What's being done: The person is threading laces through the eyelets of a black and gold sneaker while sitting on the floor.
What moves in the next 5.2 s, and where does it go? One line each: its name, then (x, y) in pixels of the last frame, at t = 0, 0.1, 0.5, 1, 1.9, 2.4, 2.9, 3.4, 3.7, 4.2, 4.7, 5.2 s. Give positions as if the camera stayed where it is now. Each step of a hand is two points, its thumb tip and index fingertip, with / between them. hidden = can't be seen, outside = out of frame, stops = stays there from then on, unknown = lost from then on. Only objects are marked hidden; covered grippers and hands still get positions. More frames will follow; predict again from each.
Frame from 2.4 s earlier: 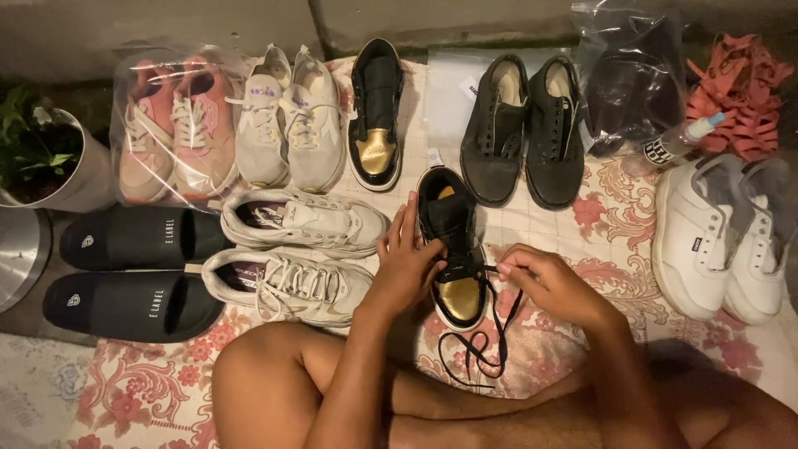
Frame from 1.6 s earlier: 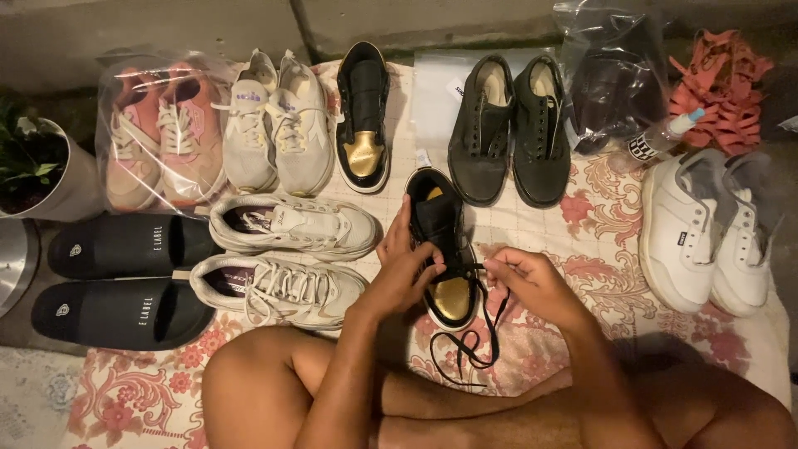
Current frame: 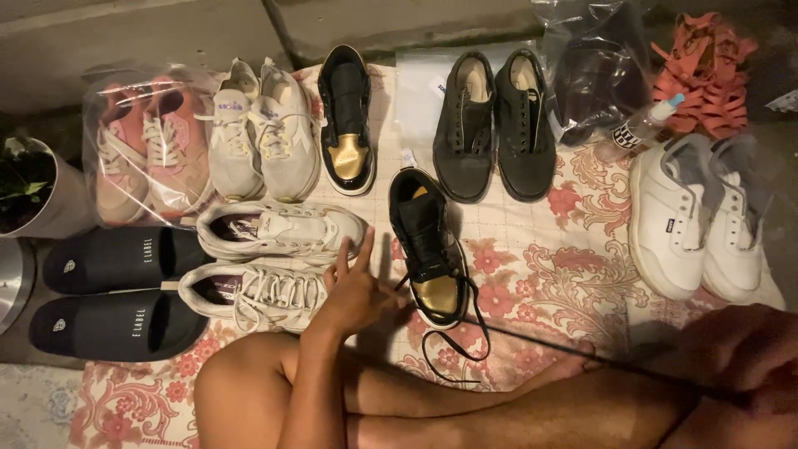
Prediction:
black shoelace: (480, 324) (480, 324) (423, 343) (450, 336) (456, 322) (457, 323) (454, 322) (454, 323) (456, 296) (449, 280) (471, 280) (505, 301)
left hand: (401, 301)/(399, 293) (402, 301)/(395, 297) (402, 290)/(391, 293) (409, 281)/(403, 278) (432, 269)/(420, 260) (427, 270)/(417, 263) (432, 268)/(427, 268) (449, 266)/(429, 247) (459, 273)/(457, 258) (379, 259)/(387, 263) (372, 261)/(381, 252) (419, 295)/(421, 293)

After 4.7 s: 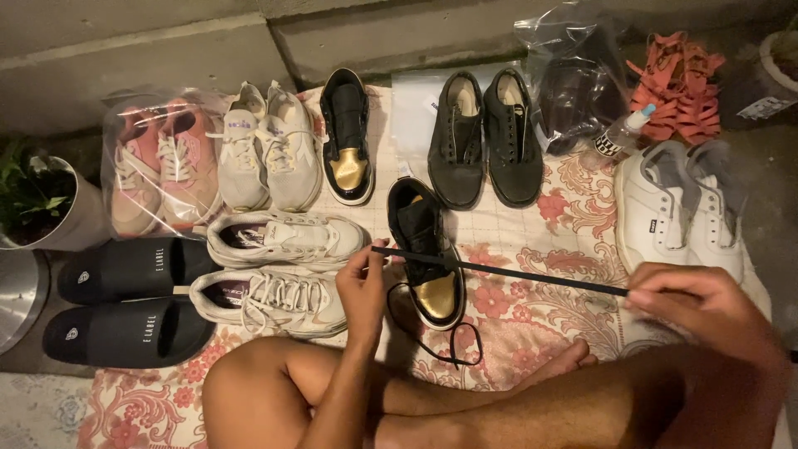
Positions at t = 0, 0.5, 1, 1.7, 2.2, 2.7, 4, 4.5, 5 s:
black shoelace: (468, 266) (499, 283) (393, 310) (420, 286) (428, 280) (433, 279) (431, 277) (433, 281) (447, 296)
left hand: (378, 249)/(385, 243) (420, 283)/(422, 282) (485, 313)/(496, 317) (466, 289)/(470, 294) (400, 264)/(413, 264) (373, 251)/(384, 255) (314, 242)/(329, 238) (331, 252)/(337, 240) (381, 265)/(390, 269)
right hand: (641, 304)/(629, 316) (770, 307)/(754, 315) (465, 303)/(464, 305) (454, 241)/(439, 270) (451, 292)/(446, 288) (475, 290)/(470, 291) (493, 295)/(485, 295) (502, 299)/(495, 300) (503, 305)/(512, 311)

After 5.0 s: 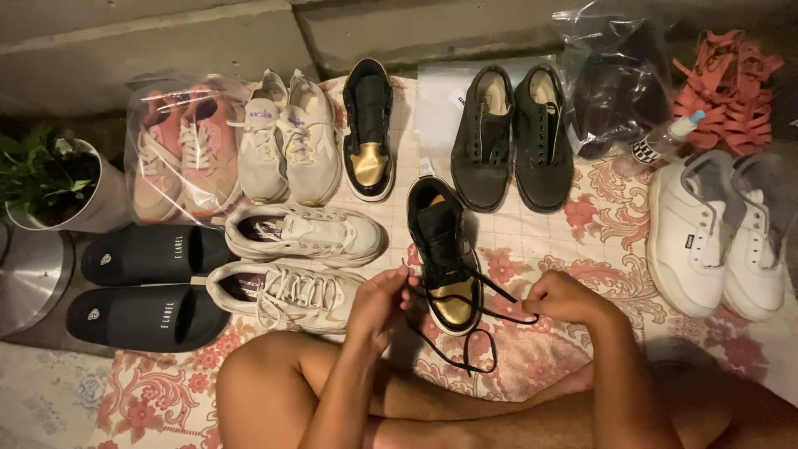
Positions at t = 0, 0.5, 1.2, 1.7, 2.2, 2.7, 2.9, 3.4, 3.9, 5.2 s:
black shoelace: (468, 302) (470, 306) (470, 306) (451, 318) (452, 312) (452, 308) (454, 306) (464, 300) (438, 252) (442, 254)
left hand: (401, 267)/(410, 272) (412, 264)/(416, 273) (415, 256)/(420, 261) (416, 252)/(416, 264) (422, 254)/(420, 259) (431, 249)/(413, 252) (427, 247)/(412, 254) (427, 246)/(412, 254) (360, 251)/(361, 244) (370, 239)/(346, 229)
right hand: (527, 313)/(537, 319) (521, 283)/(512, 272) (513, 274)/(505, 268) (443, 260)/(433, 251) (439, 258)/(432, 251) (438, 262)/(438, 252) (439, 261)/(443, 255) (481, 257)/(482, 251) (489, 254)/(487, 251) (542, 266)/(539, 263)

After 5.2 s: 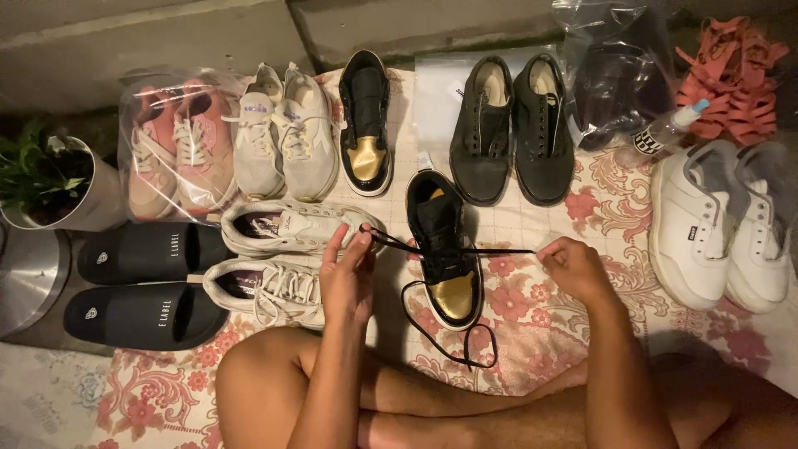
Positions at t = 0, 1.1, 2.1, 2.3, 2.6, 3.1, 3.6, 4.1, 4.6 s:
black shoelace: (443, 252) (432, 270) (430, 269) (432, 269) (435, 267) (448, 266) (453, 266) (463, 260) (468, 261)
left hand: (369, 237)/(345, 227) (421, 261)/(418, 257) (423, 259)/(420, 262) (423, 256)/(419, 261) (424, 258)/(419, 261) (415, 250)/(415, 259) (406, 254)/(406, 252) (419, 247)/(418, 254) (432, 255)/(409, 238)
right hand: (545, 264)/(542, 260) (437, 255)/(438, 252) (441, 254)/(445, 258) (443, 254)/(447, 257) (449, 252)/(451, 256) (481, 249)/(480, 251) (498, 247)/(497, 249) (526, 252)/(518, 253) (546, 258)/(542, 262)

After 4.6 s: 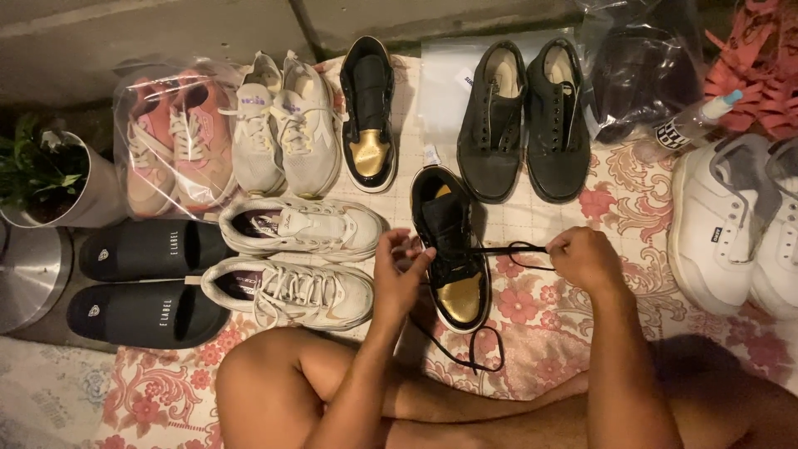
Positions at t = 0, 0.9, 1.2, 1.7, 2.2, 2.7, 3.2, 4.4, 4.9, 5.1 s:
black shoelace: (474, 253) (458, 267) (460, 268) (460, 268) (460, 269) (460, 268) (461, 269) (462, 284) (465, 290) (466, 296)
left hand: (437, 250)/(412, 231) (439, 253)/(418, 206) (443, 261)/(428, 209) (442, 259)/(426, 205) (448, 267)/(421, 201) (442, 269)/(418, 203) (440, 272)/(420, 204) (450, 326)/(443, 328) (393, 375)/(403, 380) (402, 411)/(411, 417)
right hand: (556, 251)/(551, 254) (468, 255)/(475, 255) (475, 254)/(477, 252) (476, 252)/(478, 254) (474, 255)/(475, 256) (476, 254)/(479, 257) (477, 256)/(477, 258) (498, 277)/(498, 271) (525, 295)/(529, 290) (537, 315)/(537, 310)

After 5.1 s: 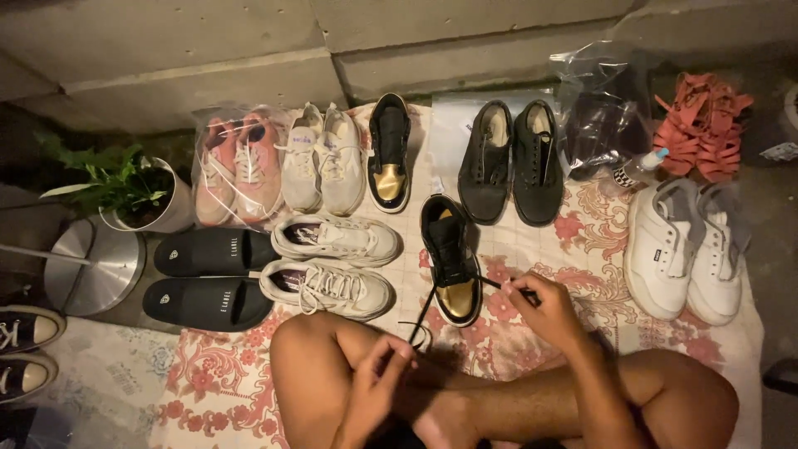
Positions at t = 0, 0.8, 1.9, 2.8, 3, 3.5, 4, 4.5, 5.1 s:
black shoelace: (455, 277) (455, 274) (446, 275) stops
left hand: (406, 354)/(412, 359) (402, 437)/(390, 441) (408, 332)/(399, 333) (434, 273)/(424, 265) (431, 275)/(431, 263) (431, 276)/(435, 259) (429, 273)/(435, 259) (432, 267)/(433, 263) (431, 263)/(423, 260)
right hand: (506, 293)/(507, 291) (589, 304)/(593, 311) (521, 331)/(547, 305) (445, 264)/(448, 261) (445, 262)/(448, 262) (453, 260)/(458, 261) stops

